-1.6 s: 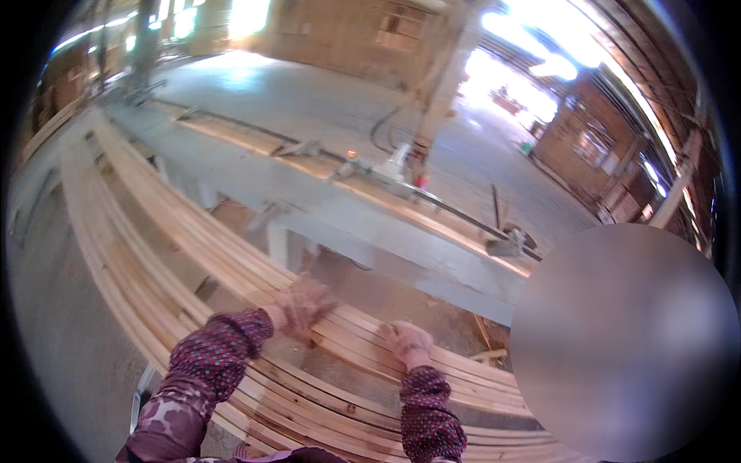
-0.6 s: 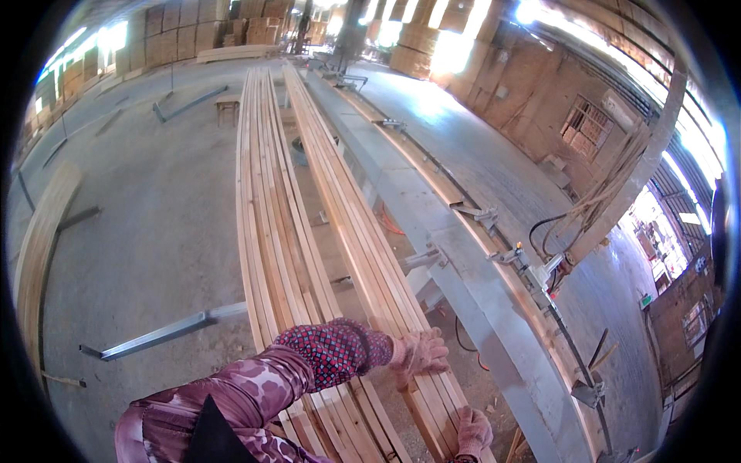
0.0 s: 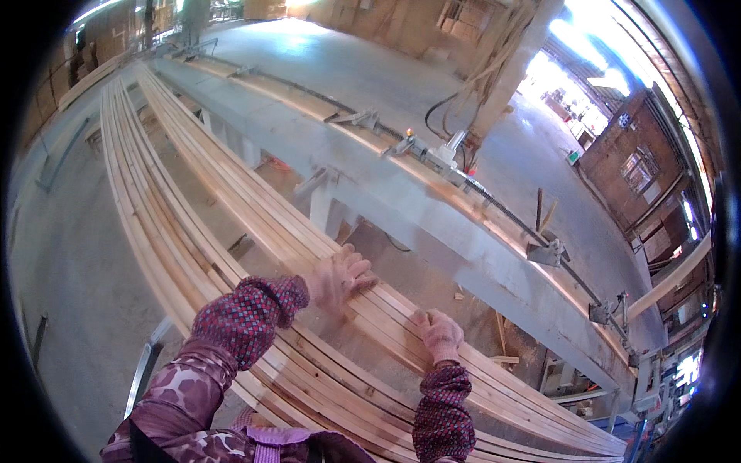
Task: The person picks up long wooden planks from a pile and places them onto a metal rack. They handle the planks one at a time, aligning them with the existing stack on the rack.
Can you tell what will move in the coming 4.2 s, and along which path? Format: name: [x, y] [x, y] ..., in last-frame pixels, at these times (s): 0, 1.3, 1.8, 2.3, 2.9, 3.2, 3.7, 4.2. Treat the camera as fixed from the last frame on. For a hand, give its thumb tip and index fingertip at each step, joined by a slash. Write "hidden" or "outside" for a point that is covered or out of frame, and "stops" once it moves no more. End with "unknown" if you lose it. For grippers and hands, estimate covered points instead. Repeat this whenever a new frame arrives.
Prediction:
narrow bundle of wooden planks: [386, 318] [377, 315] [380, 314] [379, 314] [374, 311] [376, 316] [373, 307] [379, 308]
long wooden plank: [434, 185] [434, 185] [434, 185] [434, 185] [434, 185] [392, 277] [390, 276] [388, 287]
right hand: [415, 312]/[423, 316] [394, 357]/[407, 343] [392, 356]/[406, 344] [389, 357]/[413, 330] [399, 327]/[417, 318] [427, 283]/[439, 278] [420, 291]/[430, 298] [415, 301]/[427, 310]

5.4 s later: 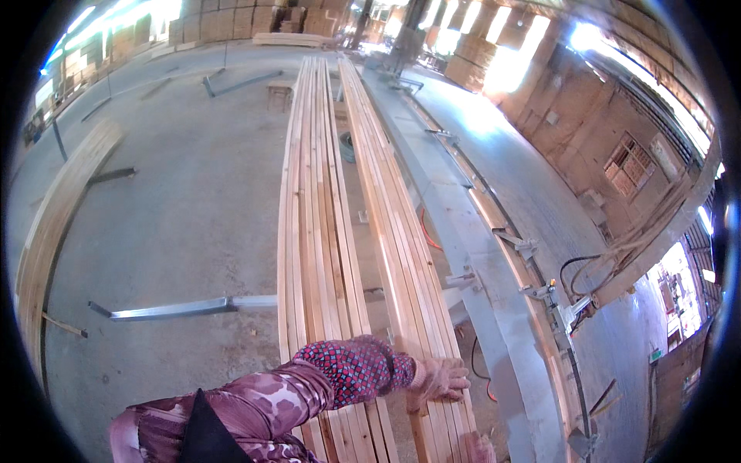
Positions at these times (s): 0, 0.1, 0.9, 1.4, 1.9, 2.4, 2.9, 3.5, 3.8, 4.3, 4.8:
long wooden plank: [536, 310] [536, 310] [536, 310] [536, 310] [536, 310] [536, 310] [536, 310] [480, 400] [478, 411] [478, 407] hidden
right hand: [460, 428]/[458, 434] [461, 431]/[459, 436] [474, 428]/[472, 438] [475, 427]/[473, 439] [474, 428]/[472, 438] [473, 428]/[471, 437] [482, 428]/[481, 433] [485, 408]/[482, 417] [481, 419]/[481, 426] stops

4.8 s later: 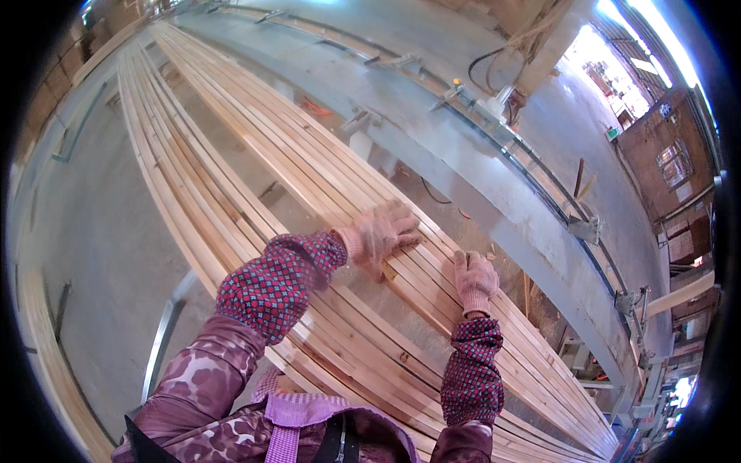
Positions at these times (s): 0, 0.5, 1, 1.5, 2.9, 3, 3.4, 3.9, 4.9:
narrow bundle of wooden planks: [423, 272] [423, 276] [425, 274] [422, 269] [415, 269] [411, 267] [422, 274] [401, 247] [328, 254]
left hand: [380, 274]/[420, 235] [375, 281]/[408, 269] [378, 276]/[410, 250] [381, 275]/[416, 231] [353, 265]/[401, 223] [354, 267]/[401, 223] [379, 280]/[418, 242] [387, 277]/[429, 238] [324, 203]/[301, 203]
right hand: [458, 253]/[467, 258] [456, 251]/[465, 258] [455, 252]/[464, 260] [455, 252]/[465, 262] [443, 249]/[451, 255] [443, 248]/[451, 254] [454, 263]/[457, 267] [431, 217]/[437, 234] [404, 284]/[407, 287]

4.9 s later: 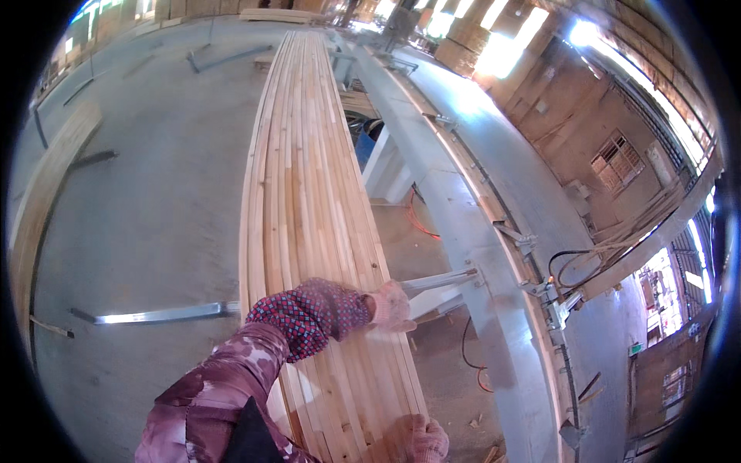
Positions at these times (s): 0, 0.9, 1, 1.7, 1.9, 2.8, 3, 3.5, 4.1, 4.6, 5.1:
narrow bundle of wooden planks: [380, 365] [382, 390] [379, 388] [376, 381] [379, 377] [383, 375] [378, 371] [380, 374] [382, 372] stops
long wooden plank: [527, 289] [469, 365] [447, 381] [388, 346] [391, 337] hidden hidden hidden hidden hidden hidden
left hand: [411, 328]/[389, 314] [398, 325]/[388, 315] [396, 324]/[393, 312] [388, 292]/[390, 286] [391, 289]/[392, 283] [389, 295]/[403, 273] [388, 293]/[401, 272] [393, 298]/[393, 284] stops
right hand: [419, 421]/[417, 422] [466, 410]/[474, 406] [476, 401]/[481, 402] [413, 397]/[413, 407] [416, 393]/[410, 405] [422, 402]/[422, 411] stops

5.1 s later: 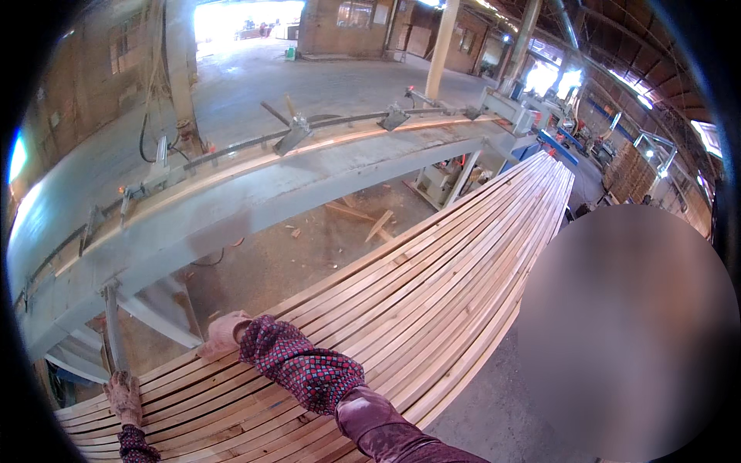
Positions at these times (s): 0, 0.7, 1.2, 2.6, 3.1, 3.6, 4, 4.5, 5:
long wooden plank: [211, 174] [211, 174] [211, 174] [211, 174] [211, 174] [180, 331] [185, 332] [173, 349] [182, 366]
left hand: [133, 380]/[123, 375] [134, 381]/[125, 377] [139, 385]/[133, 385] [145, 368]/[140, 376] [145, 366]/[141, 373] [143, 367]/[122, 359] [141, 364]/[119, 357] [142, 359]/[131, 356] [138, 383]/[119, 371]
right hand: [203, 352]/[223, 338] [204, 351]/[225, 340] [205, 351]/[230, 341] [217, 326]/[243, 318] [215, 293]/[222, 289] [218, 312]/[225, 303] [216, 313]/[234, 304] [216, 327]/[229, 323] [200, 352]/[219, 340]

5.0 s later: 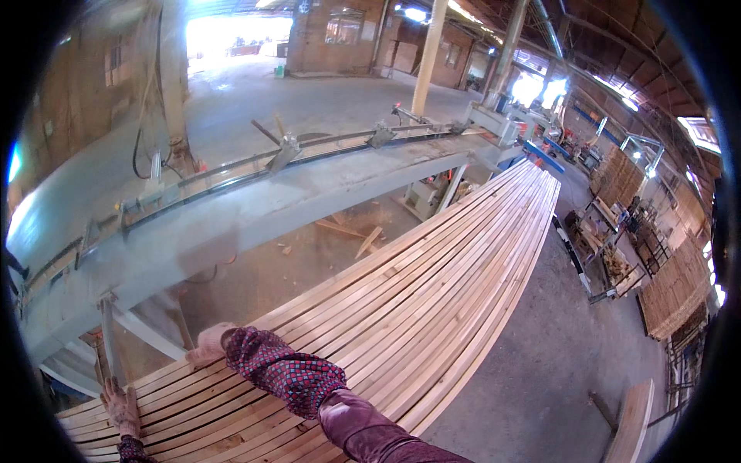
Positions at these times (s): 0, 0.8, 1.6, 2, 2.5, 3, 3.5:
narrow bundle of wooden planks: [191, 391] [186, 390] [224, 399] [251, 437] outside outside outside
wide bundle of wooden planks: [232, 440] [232, 440] [259, 454] outside outside outside outside
left hand: [130, 391]/[112, 379] [125, 385]/[114, 380] [164, 388]/[158, 398] [184, 433]/[178, 438] outside outside outside
right hand: [192, 358]/[210, 349] [190, 349]/[212, 342] [229, 358]/[254, 349] [262, 405]/[288, 395] outside/[363, 456] outside outside

